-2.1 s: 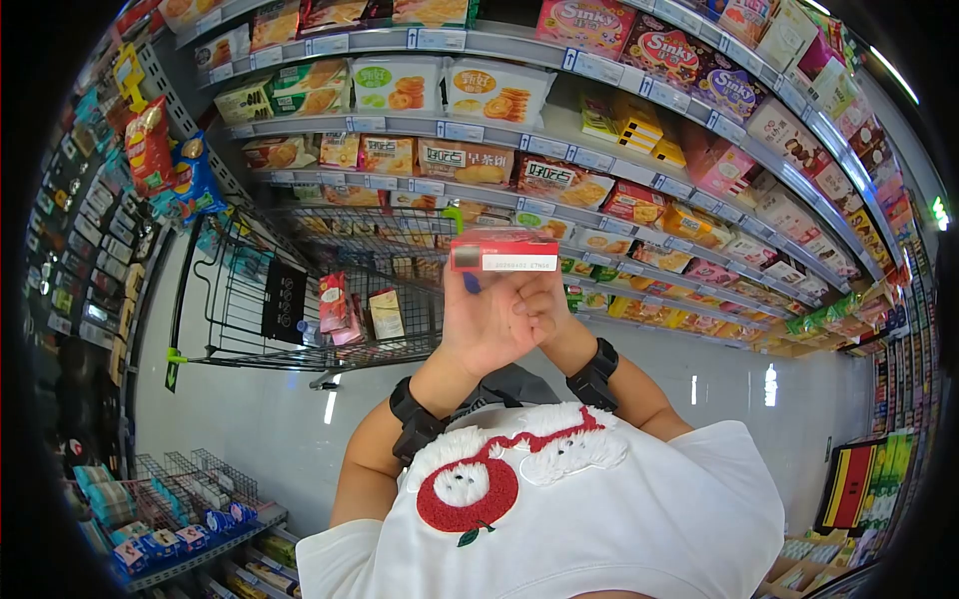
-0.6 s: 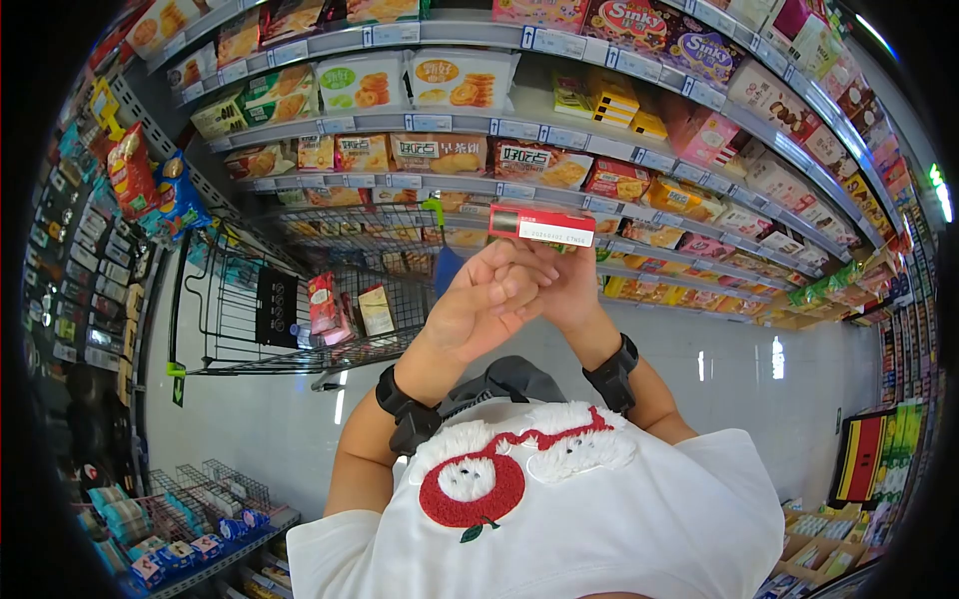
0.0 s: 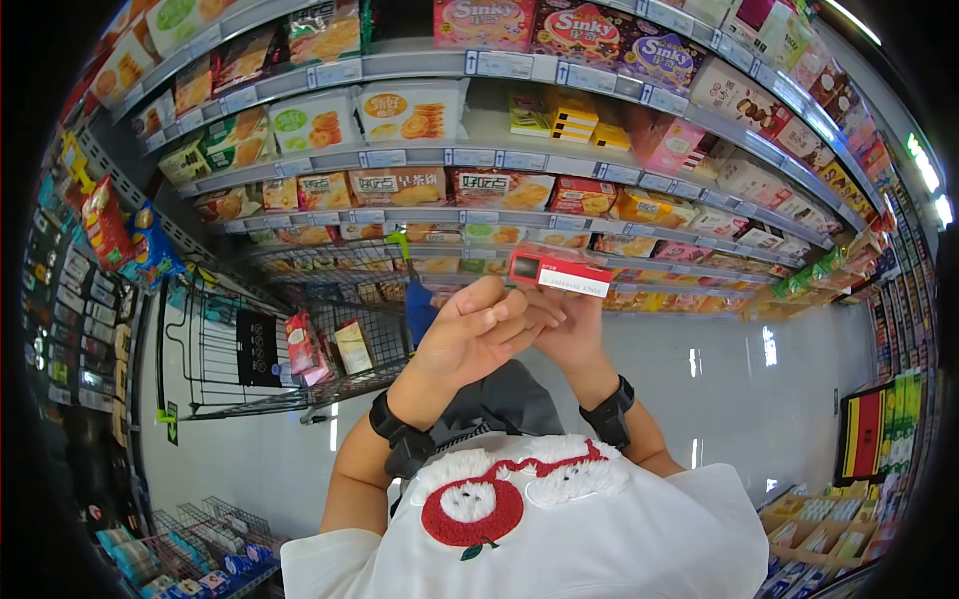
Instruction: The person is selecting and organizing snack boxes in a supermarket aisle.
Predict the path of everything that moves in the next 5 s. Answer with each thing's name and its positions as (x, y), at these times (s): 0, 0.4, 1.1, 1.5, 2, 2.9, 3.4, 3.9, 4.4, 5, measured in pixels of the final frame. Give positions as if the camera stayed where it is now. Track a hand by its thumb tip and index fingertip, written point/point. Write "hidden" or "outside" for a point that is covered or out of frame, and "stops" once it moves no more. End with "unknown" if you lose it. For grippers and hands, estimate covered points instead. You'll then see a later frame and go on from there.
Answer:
red Pejoy biscuit box: (560, 273) (598, 219) (626, 169) (599, 199) (581, 213) (655, 213) (739, 187) (735, 167) (725, 165) (725, 159)
left hand: (493, 314)/(469, 313) (541, 228)/(547, 210) (577, 154)/(595, 146) (554, 220)/(554, 199) (551, 212)/(537, 187) (630, 206)/(622, 191) (720, 199)/(710, 180) (722, 176)/(708, 156) (712, 178)/(713, 146) (720, 178)/(711, 141)
right hand: (597, 257)/(538, 249) (625, 215)/(581, 204) (642, 169)/(605, 161) (624, 209)/(599, 186) (612, 228)/(609, 210) (670, 216)/(661, 202) (747, 199)/(742, 184) (744, 187)/(739, 162) (719, 178)/(726, 155) (722, 165)/(727, 150)

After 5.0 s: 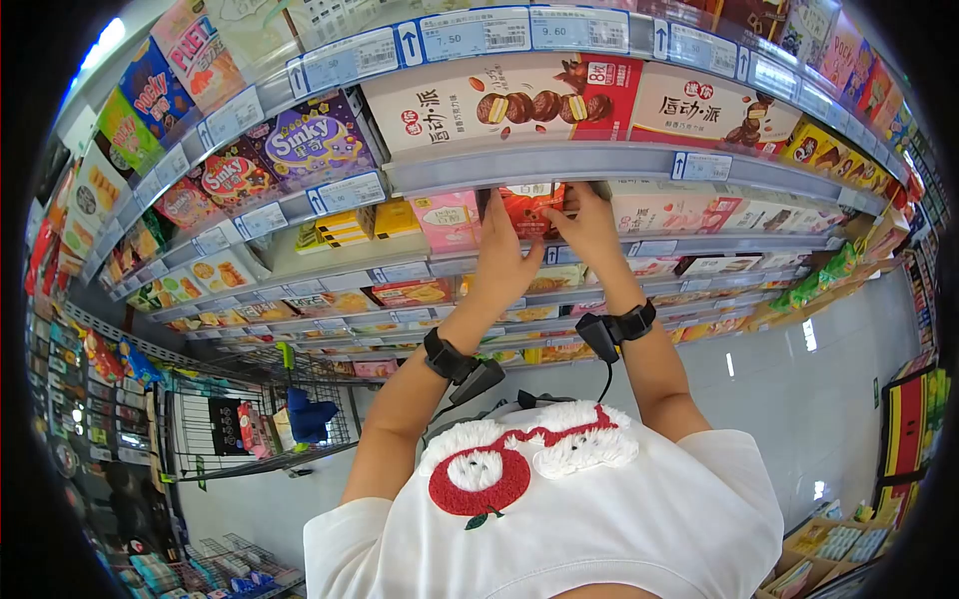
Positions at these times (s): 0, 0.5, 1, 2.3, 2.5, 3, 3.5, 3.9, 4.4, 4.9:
red Pejoy biscuit box: (532, 208) (522, 207) (513, 204) (506, 210) stops
red Pejoy biscuit box: (247, 427) (247, 427) (247, 427) (247, 427) (247, 427) (247, 427) (247, 427) (247, 427) (253, 420) (227, 421)
left hand: (537, 240)/(496, 189) (539, 247)/(487, 198) (553, 275)/(510, 212) (532, 278)/(504, 225) (513, 308)/(491, 262) (334, 424)/(330, 413) (238, 487)/(238, 484) (221, 450)/(220, 448) (250, 432)/(254, 438) (223, 433)/(227, 434)
right hand: (546, 212)/(558, 180) (534, 219)/(551, 192) (535, 217)/(547, 193) (542, 245)/(551, 221) (519, 276)/(525, 258) (310, 402)/(305, 402) (243, 456)/(243, 456) (246, 433)/(250, 433) (257, 431)/(266, 431) (226, 424)/(233, 422)

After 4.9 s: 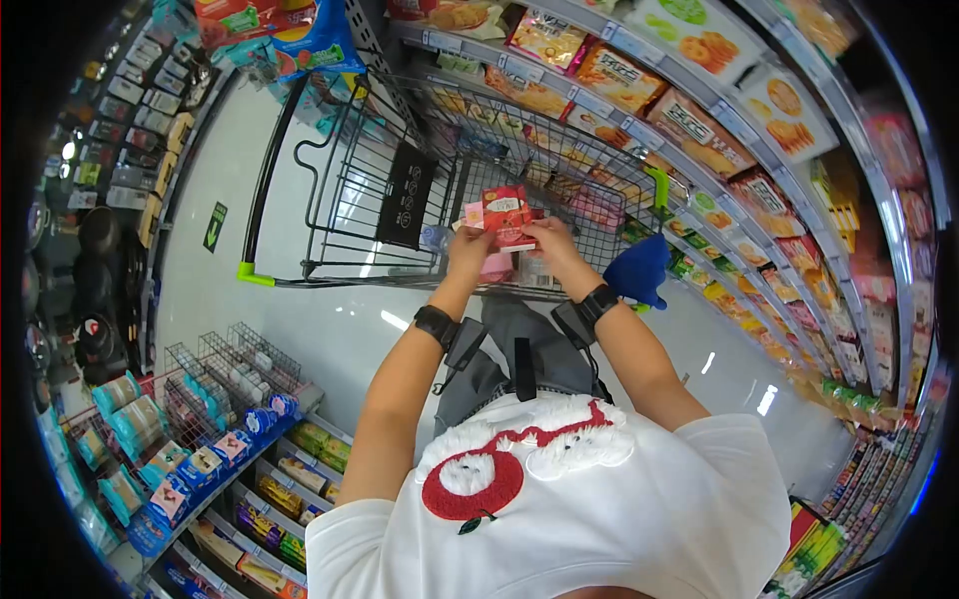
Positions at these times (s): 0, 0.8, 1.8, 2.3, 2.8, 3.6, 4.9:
red Pejoy biscuit box: (506, 214) (716, 465) (840, 410) (859, 340) (855, 338) (859, 332) (868, 335)
left hand: (492, 230)/(485, 231) (712, 464)/(721, 456) (832, 420)/(847, 390) (859, 349)/(863, 331) (854, 343)/(858, 331) (857, 335)/(864, 326) (866, 339)/(871, 331)
right hand: (524, 224)/(529, 223) (750, 481)/(739, 463) (836, 432)/(839, 416) (869, 340)/(867, 330) (871, 303)/(876, 295) (876, 312)/(877, 307) (888, 308)/(889, 300)

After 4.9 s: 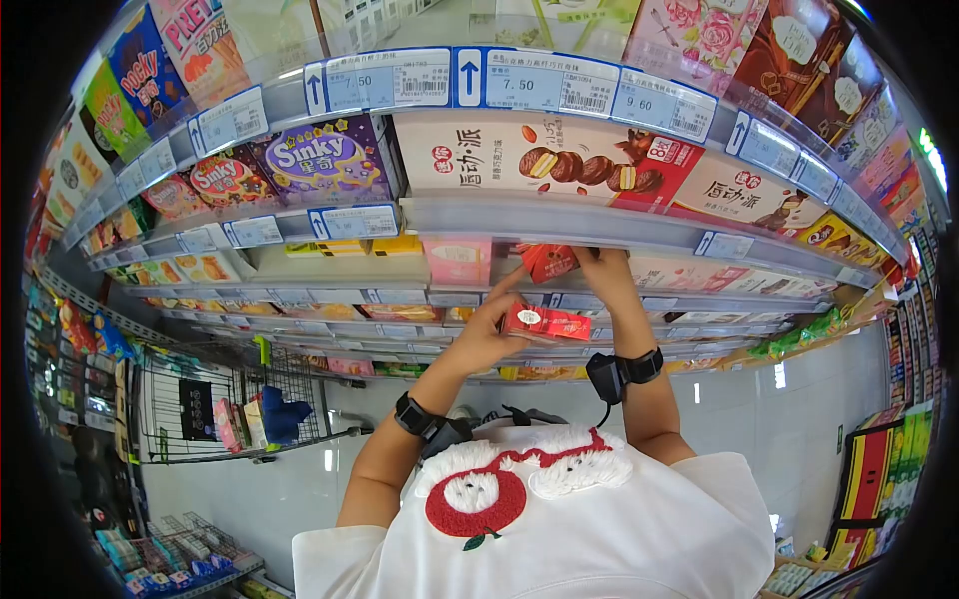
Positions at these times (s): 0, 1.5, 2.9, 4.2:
red Pejoy biscuit box: (548, 262) (555, 282) (532, 251) hidden
red Pejoy biscuit box: (547, 325) (533, 343) (554, 314) (542, 316)
left hand: (526, 342)/(526, 321) (522, 366)/(544, 334) (522, 326)/(526, 303) (541, 331)/(534, 298)
right hand: (572, 237)/(577, 223) (601, 276)/(600, 269) (536, 253)/(545, 230) (591, 299)/(594, 261)

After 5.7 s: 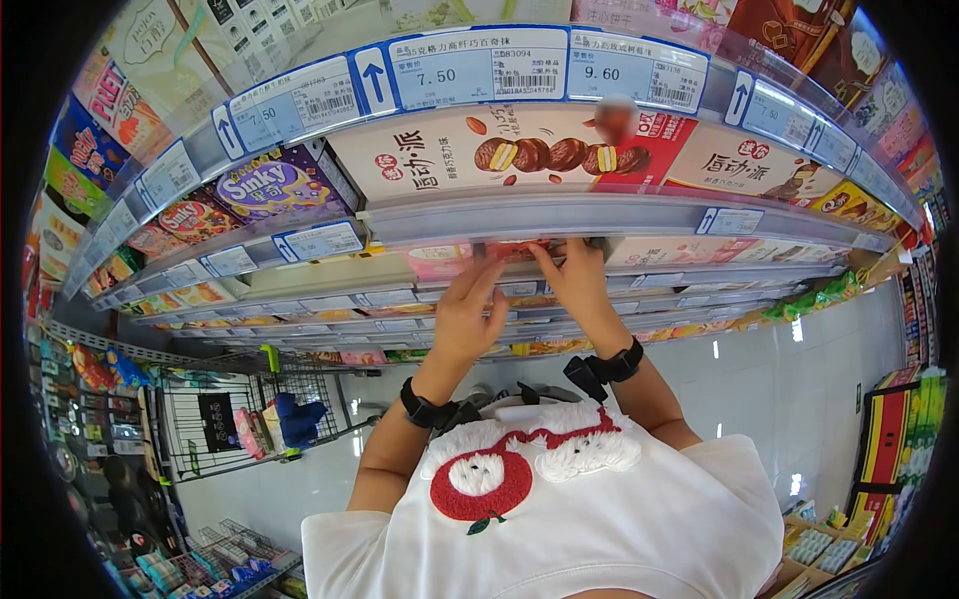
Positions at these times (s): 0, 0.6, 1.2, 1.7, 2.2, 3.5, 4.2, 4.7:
left hand: (496, 293)/(499, 263) (519, 292)/(516, 258) (522, 294)/(516, 254) (524, 291)/(519, 254) (516, 335)/(515, 298) unknown
right hand: (534, 248)/(555, 220) (525, 250)/(546, 232) (523, 251)/(547, 226) (533, 257)/(546, 235) (563, 287)/(566, 270) (267, 505)/(263, 497) (249, 424)/(250, 429) (243, 433)/(253, 439)

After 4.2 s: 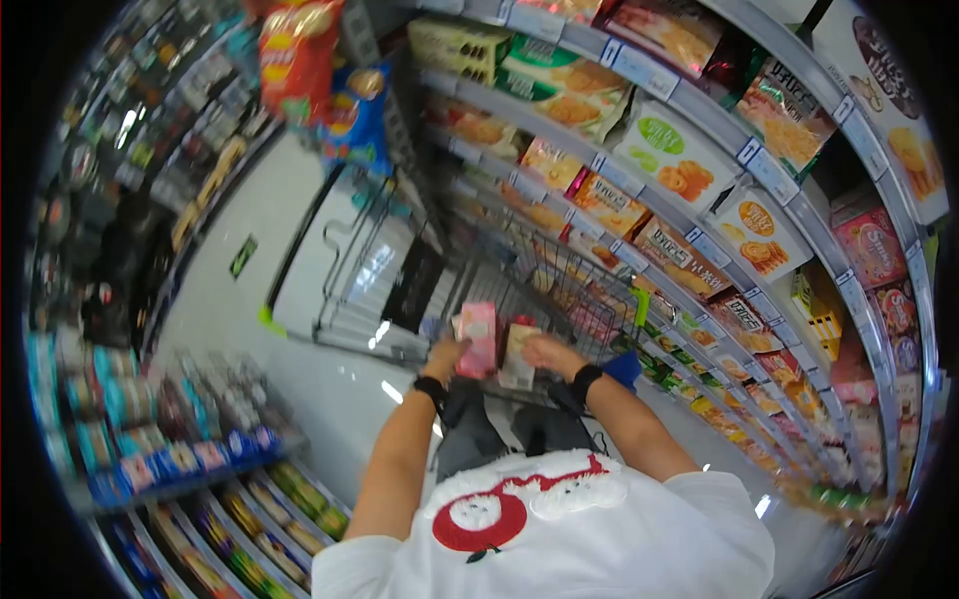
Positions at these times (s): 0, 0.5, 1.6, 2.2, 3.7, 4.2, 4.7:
pink Pejoy biscuit box: (477, 337) (477, 331) (660, 568) outside (833, 426) (849, 430) (852, 413)
left hand: (468, 342)/(450, 338) (475, 345)/(476, 350) (614, 585)/(643, 565) outside (824, 450)/(833, 426) (851, 427)/(858, 414) (858, 388)/(864, 371)
right hand: (524, 342)/(521, 349) (481, 338)/(480, 348) outside/(672, 586) outside (831, 460)/(841, 435) (848, 436)/(855, 425) (851, 423)/(860, 413)

